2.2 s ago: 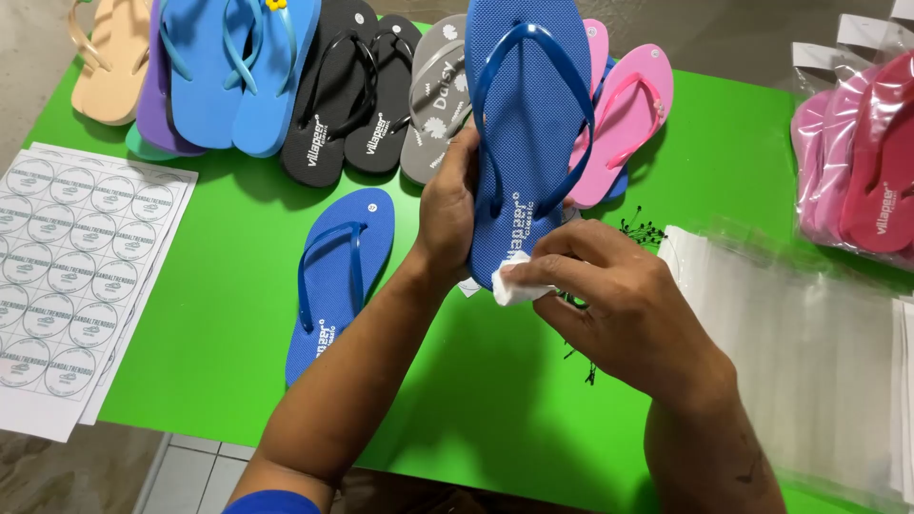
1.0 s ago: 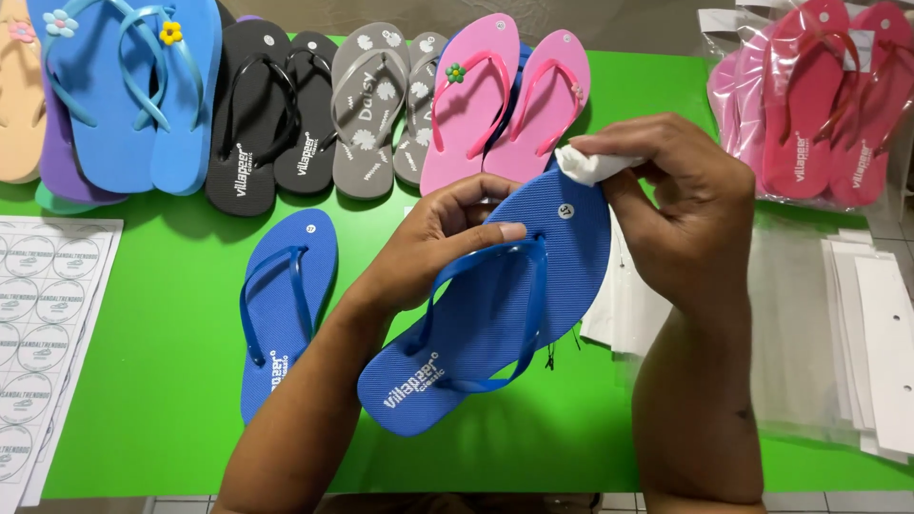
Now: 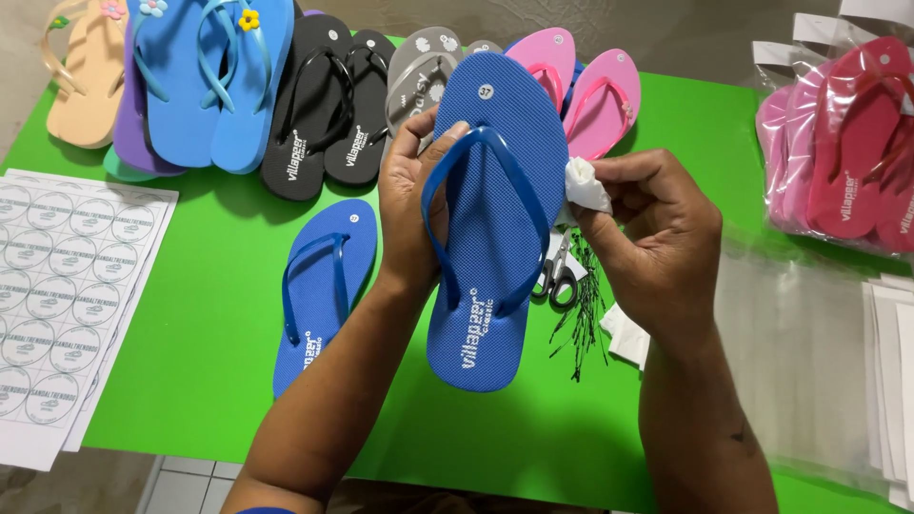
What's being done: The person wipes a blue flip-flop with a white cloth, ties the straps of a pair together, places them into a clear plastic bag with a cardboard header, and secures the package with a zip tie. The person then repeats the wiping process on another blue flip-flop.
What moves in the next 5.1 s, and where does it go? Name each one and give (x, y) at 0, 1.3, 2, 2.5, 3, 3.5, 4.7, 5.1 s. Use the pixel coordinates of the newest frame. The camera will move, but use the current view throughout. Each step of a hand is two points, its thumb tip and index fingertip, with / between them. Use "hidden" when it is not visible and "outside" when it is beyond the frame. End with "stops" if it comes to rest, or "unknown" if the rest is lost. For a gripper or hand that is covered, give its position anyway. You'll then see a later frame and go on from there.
blue flip-flop: (496, 221) (478, 194) (541, 236) (556, 274) (551, 283) (540, 238) (458, 186) (465, 166)
crumpled white cloth: (586, 186) (558, 227) (676, 156) (684, 157) (624, 201) (531, 279) (487, 322) (534, 273)
left hand: (452, 137)/(453, 109) (419, 124)/(418, 103) (515, 190)/(597, 194) (563, 206)/(593, 256) (558, 199)/(579, 275) (555, 192)/(586, 217) (407, 101)/(496, 112) (387, 99)/(495, 94)
right hand: (573, 210)/(589, 179) (556, 241)/(552, 215) (658, 170)/(672, 151) (668, 171)/(665, 158) (618, 219)/(622, 173) (531, 286)/(525, 259) (478, 330)/(468, 322) (540, 300)/(523, 256)

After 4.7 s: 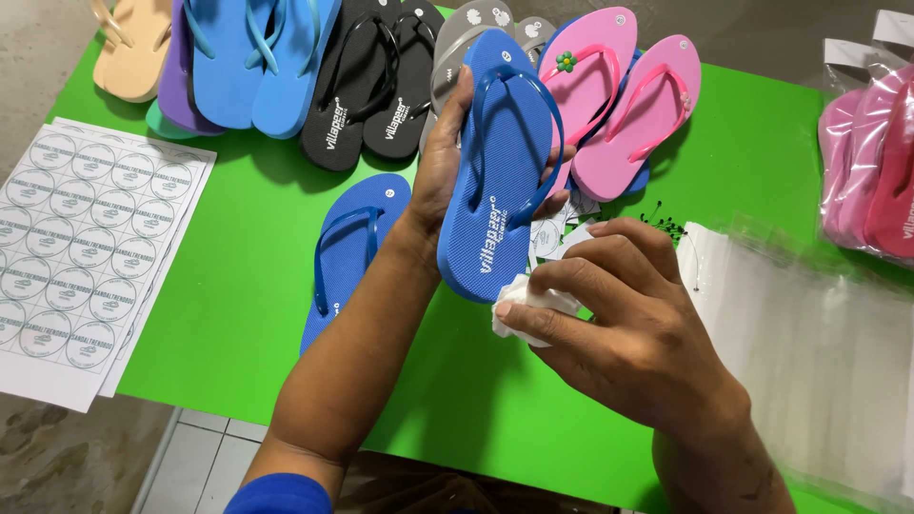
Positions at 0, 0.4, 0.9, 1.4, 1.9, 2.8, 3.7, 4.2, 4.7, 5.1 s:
blue flip-flop: (500, 168) (514, 146) (511, 145) (503, 143) (523, 148) (513, 154) (552, 174) (584, 241) (687, 205) (572, 244)
blue flip-flop: (351, 261) (351, 261) (351, 261) (351, 261) (351, 261) (351, 261) (351, 261) (351, 261) (351, 261) (390, 258)
crumpled white cloth: (526, 308) (578, 262) (536, 262) (549, 270) (519, 284) (560, 275) (662, 251) (673, 233) stops
left hand: (458, 75)/(546, 94) (442, 69)/(554, 72) (435, 92)/(519, 103) (425, 88)/(497, 109) (457, 85)/(555, 81) (445, 91)/(543, 83) (539, 122)/(524, 71) (566, 203)/(566, 183) (411, 253)/(332, 194) (417, 289)/(350, 224)
right hand: (515, 316)/(506, 307) (580, 291)/(568, 243) (536, 269)/(533, 237) (546, 278)/(530, 259) (517, 291)/(511, 268) (560, 291)/(547, 271) (680, 266)/(677, 243) (690, 274)/(690, 212) (665, 275)/(675, 254) (592, 275)/(624, 224)

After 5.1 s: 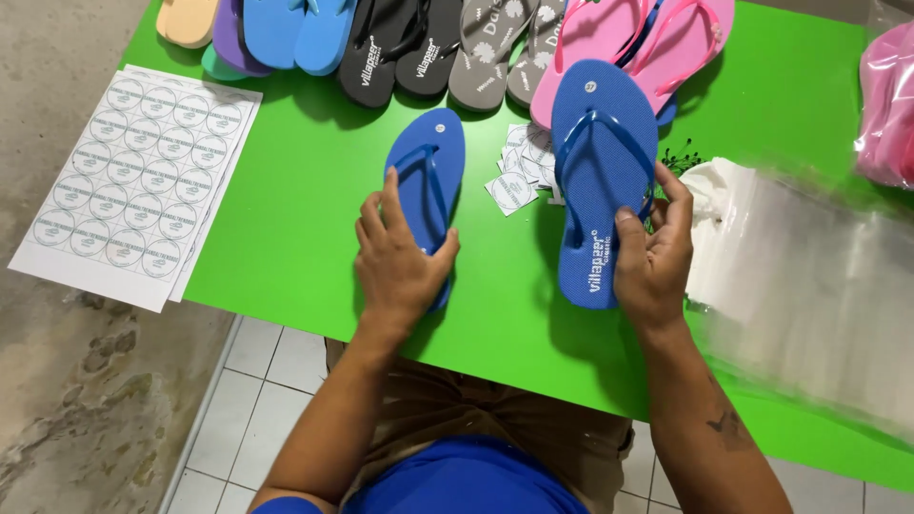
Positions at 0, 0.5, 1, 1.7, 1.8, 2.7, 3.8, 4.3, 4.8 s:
blue flip-flop: (603, 183) (550, 228) (549, 225) (535, 226) (534, 226) (529, 232) (530, 232) (522, 225) (522, 225)
blue flip-flop: (426, 203) (453, 219) (463, 226) (459, 225) (458, 226) (454, 228) stops
left hand: (450, 237)/(388, 172) (402, 234)/(396, 194) (456, 273)/(420, 208) (454, 238)/(409, 175) (464, 242)/(421, 167) (458, 237)/(425, 170) (386, 184)/(407, 191) stops
right hand: (622, 212)/(655, 160) (579, 247)/(594, 210) (575, 240)/(591, 210) (555, 234)/(580, 206) (552, 232)/(578, 206) (532, 239)/(574, 208) (565, 229)/(565, 220) (598, 222)/(588, 217) (697, 160)/(700, 148)

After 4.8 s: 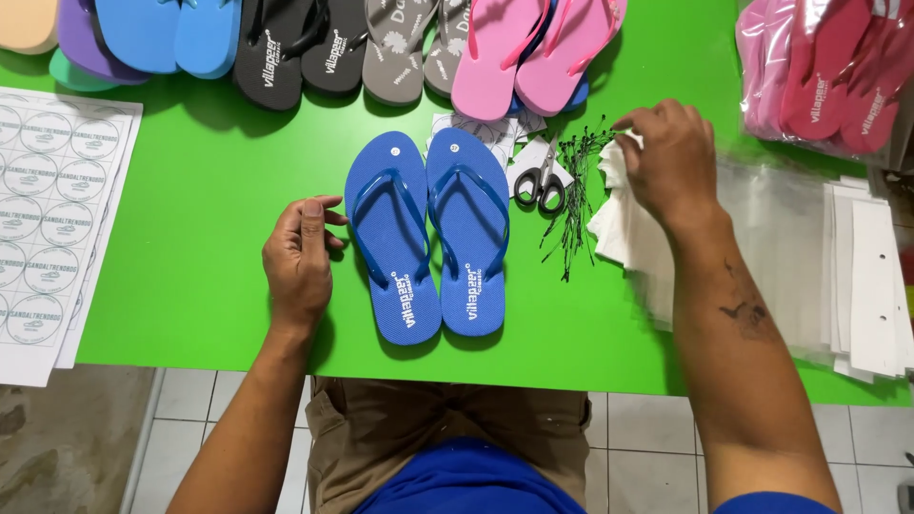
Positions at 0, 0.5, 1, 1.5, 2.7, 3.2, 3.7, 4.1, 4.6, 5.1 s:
thin black zip tie: hidden (650, 183) (647, 156) (665, 120) (436, 221) (430, 189) (438, 193) (441, 193) (433, 193) (433, 195)
left hand: (312, 199)/(340, 201) (318, 203)/(345, 200) (314, 203)/(343, 201) (312, 203)/(339, 202) (426, 214)/(419, 206) (400, 190)/(393, 188) (426, 187)/(430, 182) (427, 192)/(426, 186) stops
right hand: (623, 145)/(624, 134) (659, 177)/(657, 174) (644, 152)/(655, 150) (670, 109)/(680, 106) (452, 195)/(459, 194) (457, 174)/(466, 175) (461, 188)/(464, 183) (453, 192)/(458, 185) (445, 194)/(446, 196) (443, 196)/(441, 205)

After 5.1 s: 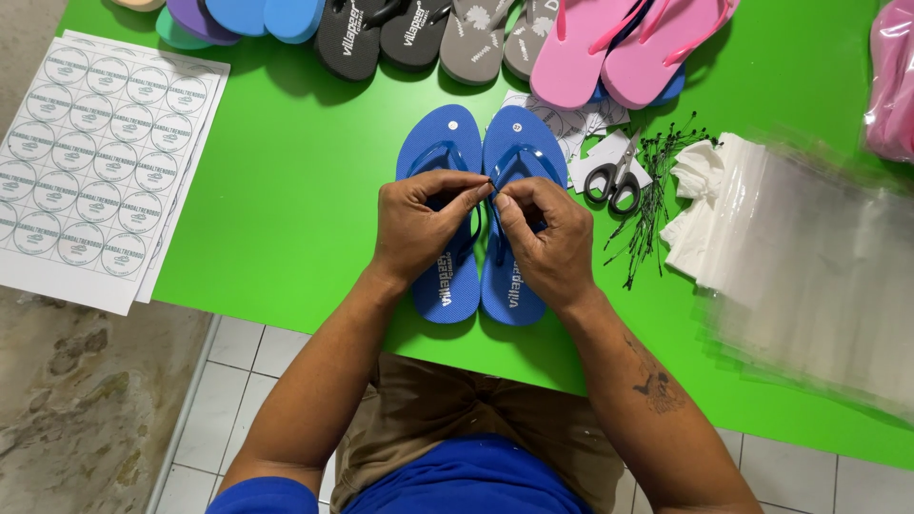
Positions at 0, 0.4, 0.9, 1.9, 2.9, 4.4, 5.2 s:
blue flip-flop: (517, 216) (517, 216) (517, 216) (517, 216) (517, 216) (519, 224) (488, 36)
blue flip-flop: (443, 214) (443, 214) (443, 214) (443, 214) (443, 214) (444, 221) (405, 26)
left hand: (483, 188)/(486, 178) (483, 187)/(484, 179) (485, 191)/(486, 184) (487, 196)/(487, 192) (491, 198)/(488, 198) (483, 213)/(466, 141) (454, 22)/outside
right hand: (504, 191)/(499, 200) (505, 192)/(498, 202) (506, 188)/(501, 196) (503, 195)/(502, 199) (503, 198)/(504, 207) (572, 197)/(541, 184) (596, 197)/(579, 184)

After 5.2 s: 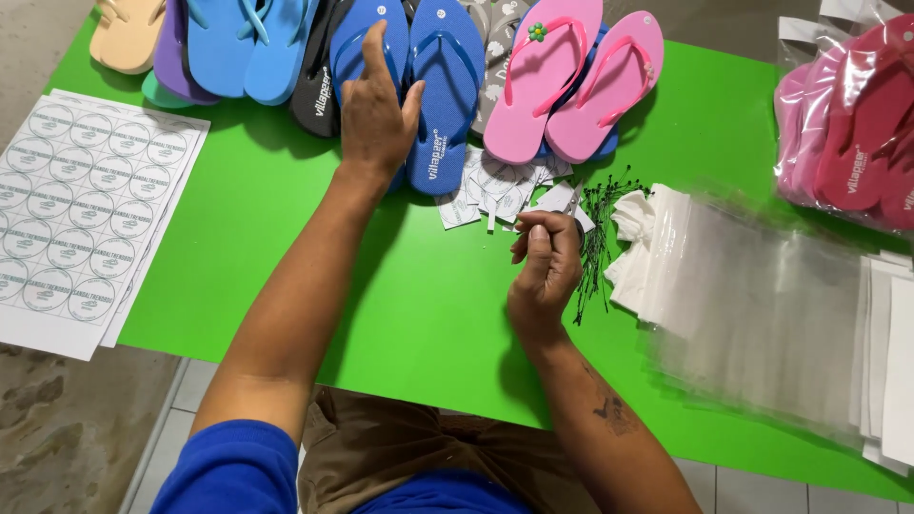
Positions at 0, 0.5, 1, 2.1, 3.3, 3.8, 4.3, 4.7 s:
clear plastic bag with white header: hidden hidden hidden (638, 348) (394, 271) (383, 272) (385, 275) (376, 277)
left hand: (414, 81)/(378, 23) (509, 221)/(506, 176) (503, 228)/(509, 186) (547, 300)/(551, 281) (287, 197)/(233, 167) (363, 261)/(330, 205) (345, 149)/(302, 140) (368, 137)/(330, 133)
right hand: (535, 232)/(520, 221) (527, 230)/(516, 219) (701, 308)/(745, 308) (696, 346)/(790, 358) (507, 255)/(550, 246) (415, 300)/(454, 236) stops

